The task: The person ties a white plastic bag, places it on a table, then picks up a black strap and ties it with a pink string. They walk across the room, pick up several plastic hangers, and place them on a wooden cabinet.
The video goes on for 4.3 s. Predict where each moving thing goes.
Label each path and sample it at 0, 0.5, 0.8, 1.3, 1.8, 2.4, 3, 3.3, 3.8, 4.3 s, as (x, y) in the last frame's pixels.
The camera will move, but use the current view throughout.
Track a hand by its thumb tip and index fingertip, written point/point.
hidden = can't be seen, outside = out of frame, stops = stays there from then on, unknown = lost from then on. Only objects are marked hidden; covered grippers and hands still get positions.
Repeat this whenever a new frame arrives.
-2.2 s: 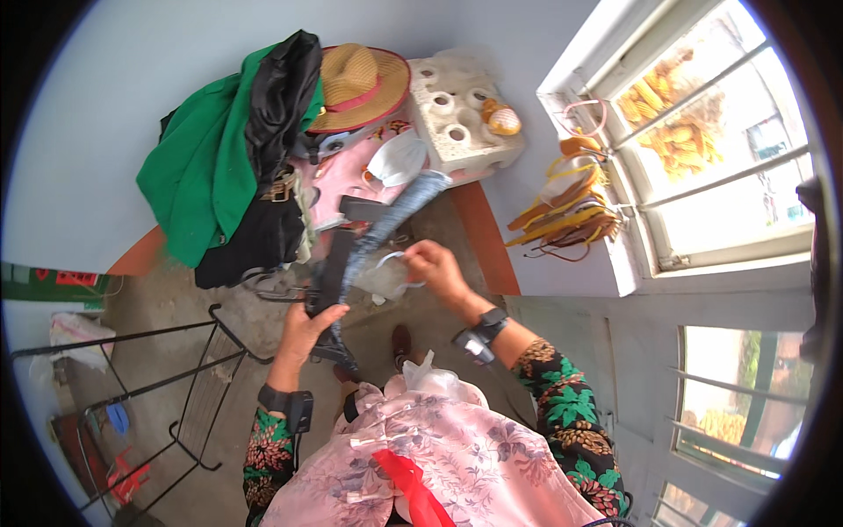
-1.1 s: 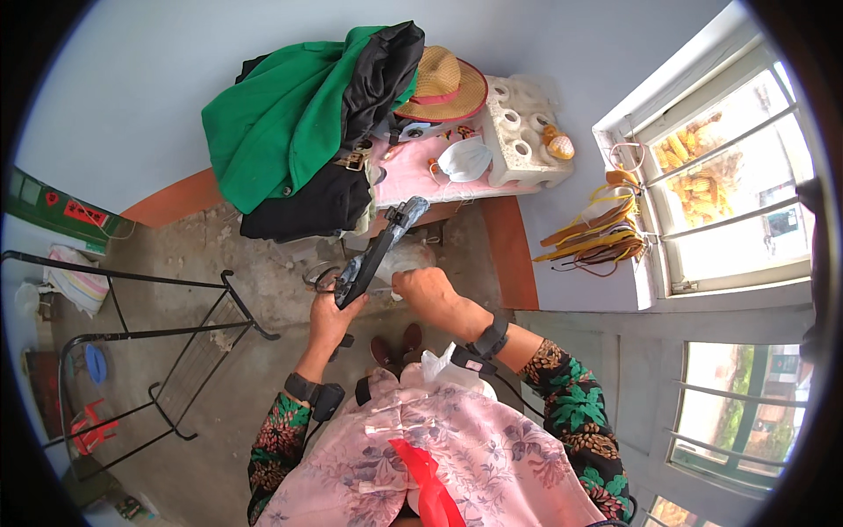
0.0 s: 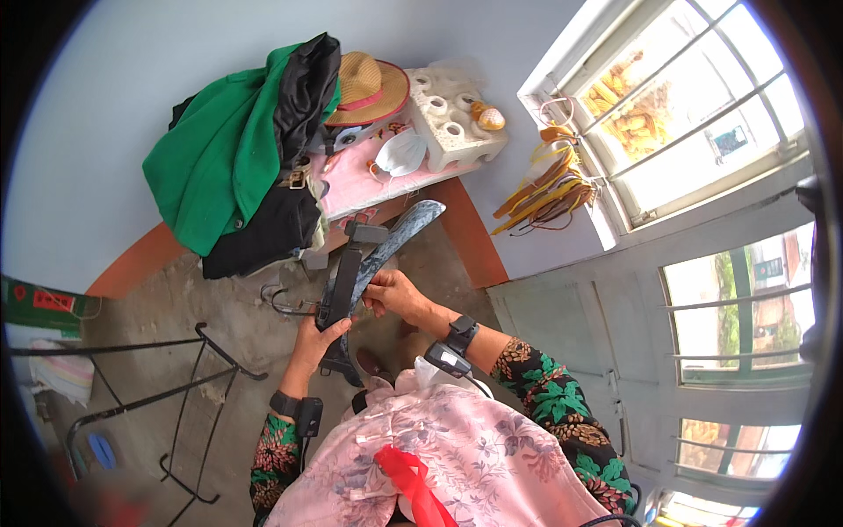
bundle of dark hangers with clips: (345, 286) (365, 261) (389, 244) (392, 236) (382, 244) (378, 247) (348, 230) (322, 234) (280, 305) (256, 355)
pink string: (556, 111) (556, 111) (556, 111) (556, 111) (556, 111) (545, 110) (500, 67) (377, 200) (310, 274) (274, 316)
pale blue-white strip: (377, 291) (398, 282) (419, 257) (590, 168) (594, 164) hidden hidden hidden hidden hidden
left hand: (348, 320)/(342, 307) (368, 288)/(350, 277) (392, 269)/(377, 262) (395, 262)/(381, 254) (386, 269)/(373, 262) (385, 273)/(370, 270) (362, 255)/(346, 249) (342, 257)/(325, 252) (301, 327)/(280, 315) (276, 368)/(265, 360)
right hand: (362, 288)/(362, 298) (386, 266)/(390, 271) (420, 245)/(422, 248) (593, 171)/(590, 171) (593, 181)/(595, 178) (544, 104)/(540, 110) (525, 82)/(513, 82) (386, 208)/(378, 212) (296, 294)/(288, 298) (272, 340)/(267, 345)

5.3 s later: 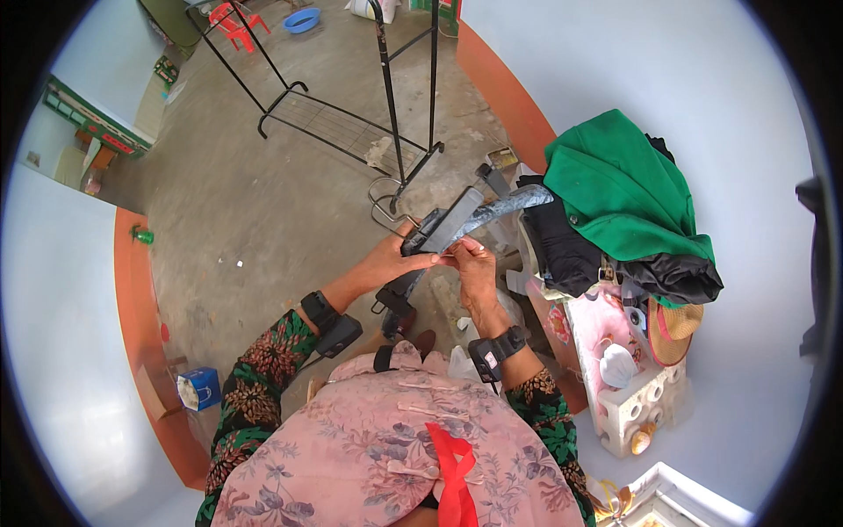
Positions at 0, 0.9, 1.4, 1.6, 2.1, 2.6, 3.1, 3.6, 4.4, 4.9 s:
bundle of dark hangers with clips: (435, 235) (376, 284) (290, 265) (303, 284) (308, 308) (277, 285) (277, 301) (275, 295) stops
pink string: (474, 249) (377, 288) (292, 233) (282, 242) (273, 264) (232, 262) (232, 276) (237, 277) (244, 282) (242, 284)
left hand: (437, 258)/(431, 233) (393, 299)/(383, 276) (291, 238)/(300, 258) (290, 252)/(305, 272) (282, 319)/(290, 322) (235, 281)/(235, 278) (234, 292)/(233, 286) (238, 311)/(235, 309) (250, 285)/(261, 284) (257, 296)/(263, 302)
right hand: (452, 243)/(445, 247) (384, 278)/(375, 272) (289, 230)/(292, 236) (284, 246)/(288, 251) (287, 278)/(288, 288) (260, 275)/(262, 282) (253, 275)/(259, 291) (249, 271)/(257, 285) (252, 276)/(255, 289) (258, 287)/(256, 285)

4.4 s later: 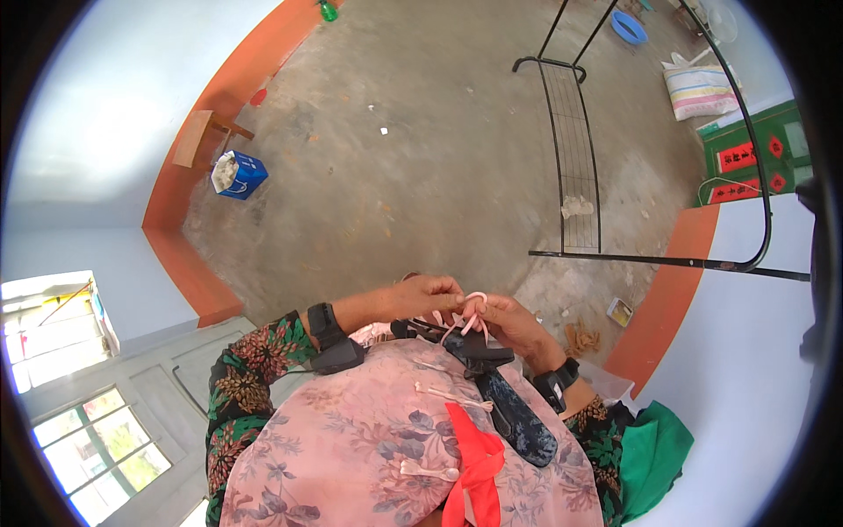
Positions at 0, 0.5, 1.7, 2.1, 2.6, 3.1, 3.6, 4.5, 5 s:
bundle of dark hangers with clips: (481, 358) (484, 357) (485, 257) (452, 178) (467, 81) (501, 32) (506, 5) outside outside
pink string: (473, 314) (470, 312) (467, 209) (467, 153) (483, 58) (514, 20) outside outside outside
left hand: (461, 299)/(460, 294) (459, 324)/(450, 322) (459, 203)/(456, 209) (405, 156)/(400, 153) (457, 41)/(449, 49) (498, 15)/(495, 22) outside outside outside
right hand: (478, 306)/(464, 314) (469, 317)/(466, 307) (466, 211)/(465, 212) (481, 144)/(471, 159) (486, 61)/(471, 68) (518, 14)/(507, 17) outside outside outside

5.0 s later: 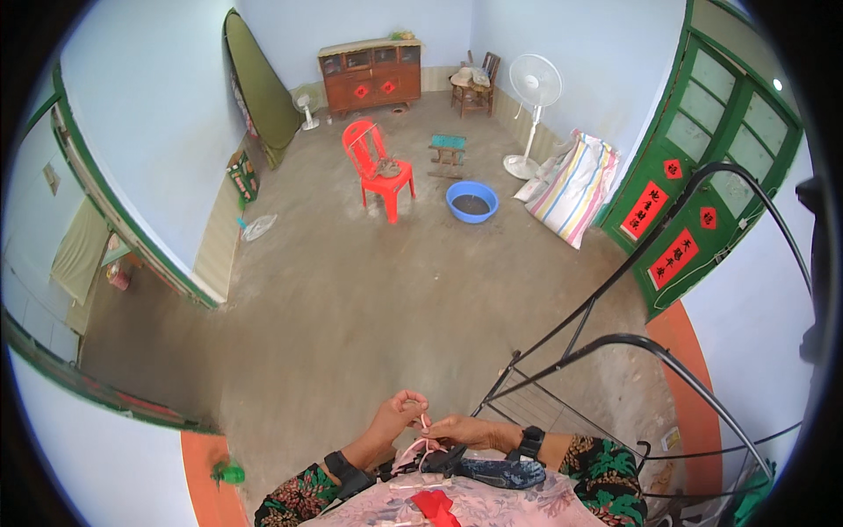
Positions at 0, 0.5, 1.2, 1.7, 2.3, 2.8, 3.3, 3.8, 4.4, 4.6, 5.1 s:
bundle of dark hangers with clips: (452, 464) (418, 432) (386, 435) (393, 455) (393, 449) (387, 444) (384, 434) (370, 418) (368, 359) (370, 320) (361, 257)
pink string: (424, 435) (403, 398) (387, 403) (409, 421) (398, 413) (384, 409) (378, 407) (363, 397) (359, 343) (360, 307) (353, 249)
left hand: (424, 404)/(422, 401) (391, 393)/(387, 390) (381, 404)/(383, 404) (394, 422)/(399, 419) (385, 417)/(387, 417) (379, 406)/(384, 411) (374, 400)/(374, 402) (359, 389)/(356, 391) (349, 339)/(350, 345) (350, 305)/(350, 309) (338, 260)/(346, 261)
right hand: (425, 432)/(424, 447) (408, 388)/(400, 398) (384, 409)/(381, 403) (403, 427)/(403, 420) (393, 415)/(400, 411) (383, 409)/(392, 407) (383, 408)/(391, 411) (375, 402)/(374, 402) (370, 344)/(371, 346) (373, 305)/(372, 307) (362, 242)/(362, 243)

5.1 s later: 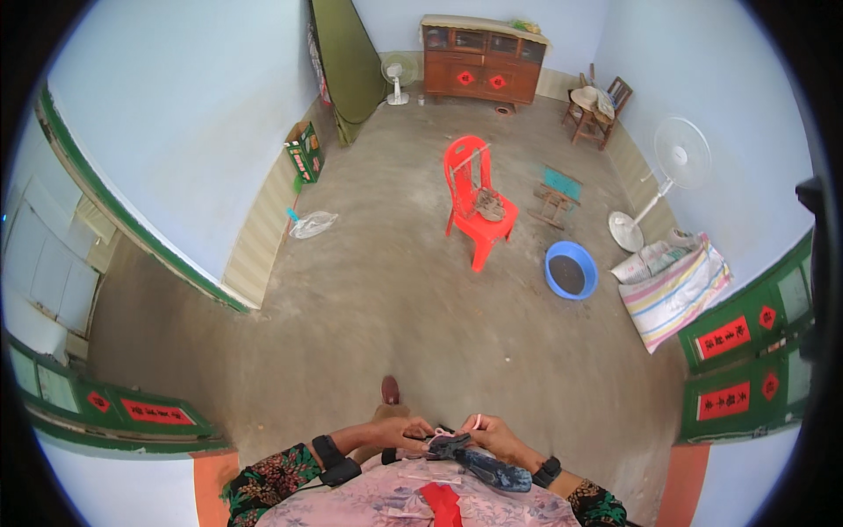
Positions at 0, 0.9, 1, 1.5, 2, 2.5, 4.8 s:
bundle of dark hangers with clips: (456, 451) (380, 182) (376, 167) (383, 123) (398, 102) (425, 84) (577, 58)
pink string: (448, 432) (383, 187) (373, 165) (382, 120) (399, 98) (426, 83) (574, 56)
left hand: (426, 448)/(432, 433) (386, 191)/(385, 199) (377, 173)/(371, 186) (384, 123)/(375, 131) (389, 91)/(389, 98) (422, 77)/(421, 86) (575, 59)/(580, 65)
right hand: (462, 433)/(462, 434) (412, 174)/(411, 176) (411, 164)/(411, 166) (391, 136)/(395, 135) (398, 115)/(405, 115) (424, 94)/(430, 97) (577, 57)/(573, 61)

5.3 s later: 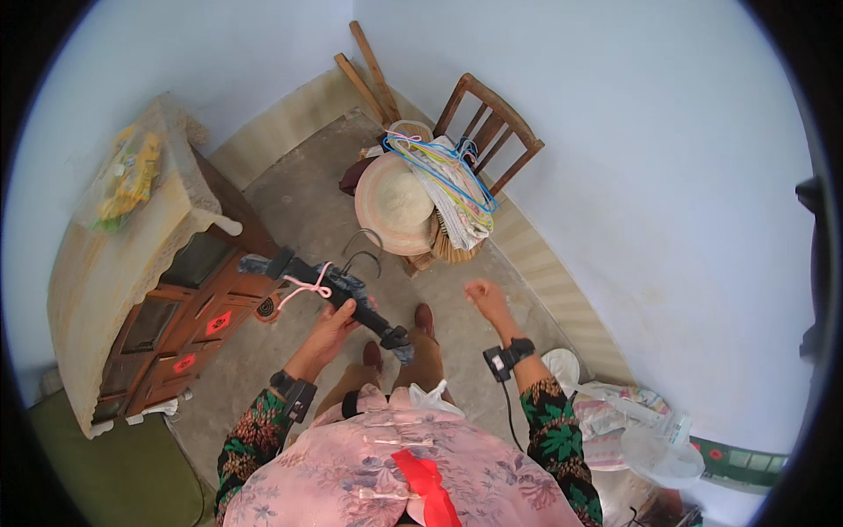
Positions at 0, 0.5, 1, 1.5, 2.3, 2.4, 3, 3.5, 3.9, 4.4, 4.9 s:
bundle of dark hangers with clips: (339, 292) (325, 284) (328, 286) (327, 285) (303, 301) (299, 305) (278, 327) (252, 361) (225, 376) (217, 374) (190, 375)
pink string: (312, 286) (302, 286) (308, 290) (310, 290) (287, 307) (286, 310) (260, 338) (239, 376) (211, 395) (201, 399) (173, 396)
bundle of colorful plastic hangers: (445, 171) (446, 197) (447, 208) (446, 199) (389, 205) (387, 207) (313, 299) (249, 342) (215, 348) (198, 346) (172, 343)
left hand: (350, 303)/(361, 297) (338, 291)/(342, 291) (343, 293)/(347, 296) (348, 291)/(351, 292) (323, 303)/(328, 301) (320, 305)/(325, 303) (285, 328)/(296, 324) (259, 354)/(272, 356) (232, 372)/(228, 392) (210, 369)/(213, 362) (182, 372)/(181, 365)
right hand: (466, 286)/(464, 288) (481, 211)/(490, 201) (473, 222)/(482, 220) (472, 208)/(477, 212) (406, 211)/(415, 223) (403, 215)/(411, 227) (336, 295)/(347, 296) (275, 341)/(279, 337) (247, 355)/(245, 346) (234, 346)/(229, 336) (211, 285)/(195, 267)

